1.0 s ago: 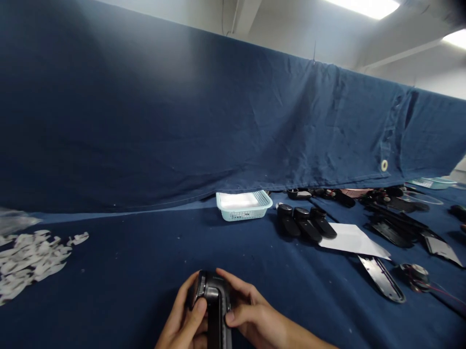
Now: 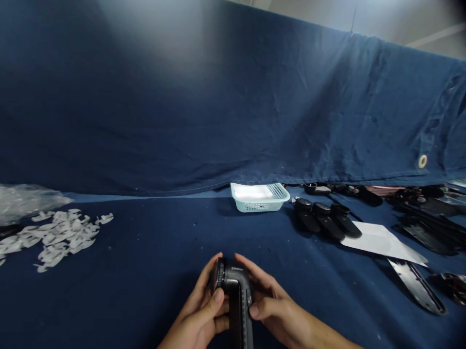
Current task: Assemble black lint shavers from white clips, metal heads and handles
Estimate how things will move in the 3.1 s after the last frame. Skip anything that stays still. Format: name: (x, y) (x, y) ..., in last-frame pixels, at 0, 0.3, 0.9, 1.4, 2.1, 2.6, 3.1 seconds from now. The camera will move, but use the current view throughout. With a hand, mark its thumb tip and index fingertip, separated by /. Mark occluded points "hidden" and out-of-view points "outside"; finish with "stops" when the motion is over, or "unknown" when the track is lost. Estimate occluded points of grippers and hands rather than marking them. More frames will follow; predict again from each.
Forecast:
black lint shaver with metal head: (237, 293) (235, 294) (235, 295) (239, 318) (239, 332) (230, 322) (210, 314)
left hand: (219, 284)/(217, 257) (215, 280)/(219, 258) (222, 284)/(220, 261) (229, 299)/(225, 271) (232, 299)/(223, 274) (225, 285)/(226, 267) (220, 304)/(213, 251)
right hand: (256, 322)/(238, 258) (250, 316)/(238, 261) (250, 311)/(238, 265) (254, 310)/(239, 275) (251, 310)/(236, 270) (245, 304)/(237, 266) (234, 317)/(229, 274)

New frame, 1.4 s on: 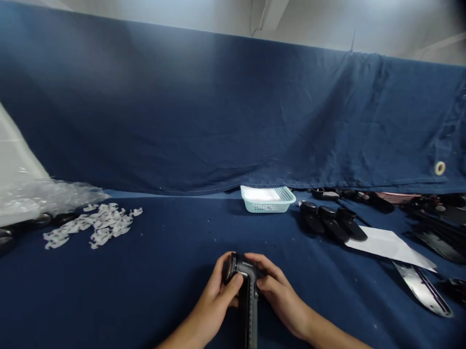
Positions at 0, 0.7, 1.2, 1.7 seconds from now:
black lint shaver with metal head: (247, 289) (246, 299) (240, 292) (223, 285)
left hand: (239, 272)/(235, 255) (241, 270)/(234, 255) (236, 261)/(236, 252) (232, 276)/(226, 238)
right hand: (259, 283)/(247, 257) (257, 282)/(245, 254) (252, 278)/(246, 251) (243, 290)/(238, 257)

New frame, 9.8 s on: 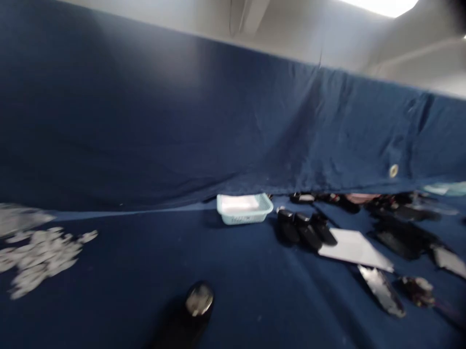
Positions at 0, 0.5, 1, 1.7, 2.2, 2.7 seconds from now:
black lint shaver with metal head: (188, 316) (188, 316) (188, 316) (186, 324) (205, 310) hidden

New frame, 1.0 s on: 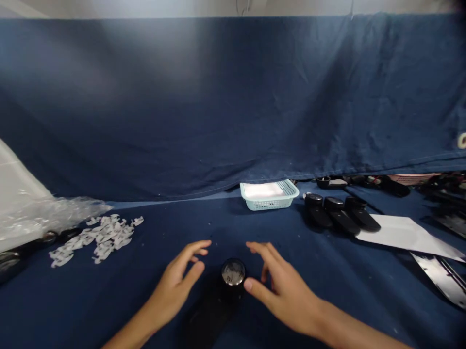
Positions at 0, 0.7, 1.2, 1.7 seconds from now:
black lint shaver with metal head: (220, 301) (219, 294) (235, 285) hidden
left hand: (200, 259)/(207, 242) (215, 311)/(226, 269) (225, 313)/(223, 280) (206, 254)/(215, 254)
right hand: (251, 284)/(247, 247) (261, 252)/(259, 252) (260, 256)/(254, 259) unknown

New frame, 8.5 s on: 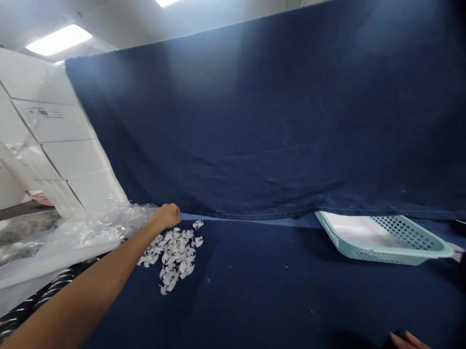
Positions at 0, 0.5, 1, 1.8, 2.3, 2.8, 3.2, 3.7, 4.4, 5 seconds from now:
black lint shaver with metal head: hidden hidden outside outside outside (382, 335) outside (426, 347) (461, 332) outside
left hand: (181, 214)/(178, 211) (198, 218)/(196, 215) (181, 225)/(184, 216) outside outside/(373, 318) (358, 333)/(352, 296) outside outside/(388, 343) outside outside

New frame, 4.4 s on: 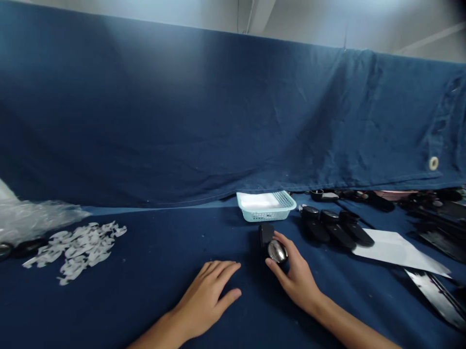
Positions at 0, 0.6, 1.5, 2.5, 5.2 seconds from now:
black lint shaver with metal head: (272, 246) (256, 283) (242, 258) (218, 250) (252, 279)
left hand: (238, 291)/(245, 265) (240, 303)/(247, 270) (224, 263)/(231, 249) (225, 267)/(223, 251) (242, 308)/(242, 273)
right hand: (271, 258)/(275, 234) (273, 259)/(259, 258) (269, 262)/(254, 272) (268, 269)/(252, 269) (258, 185)/(261, 180)

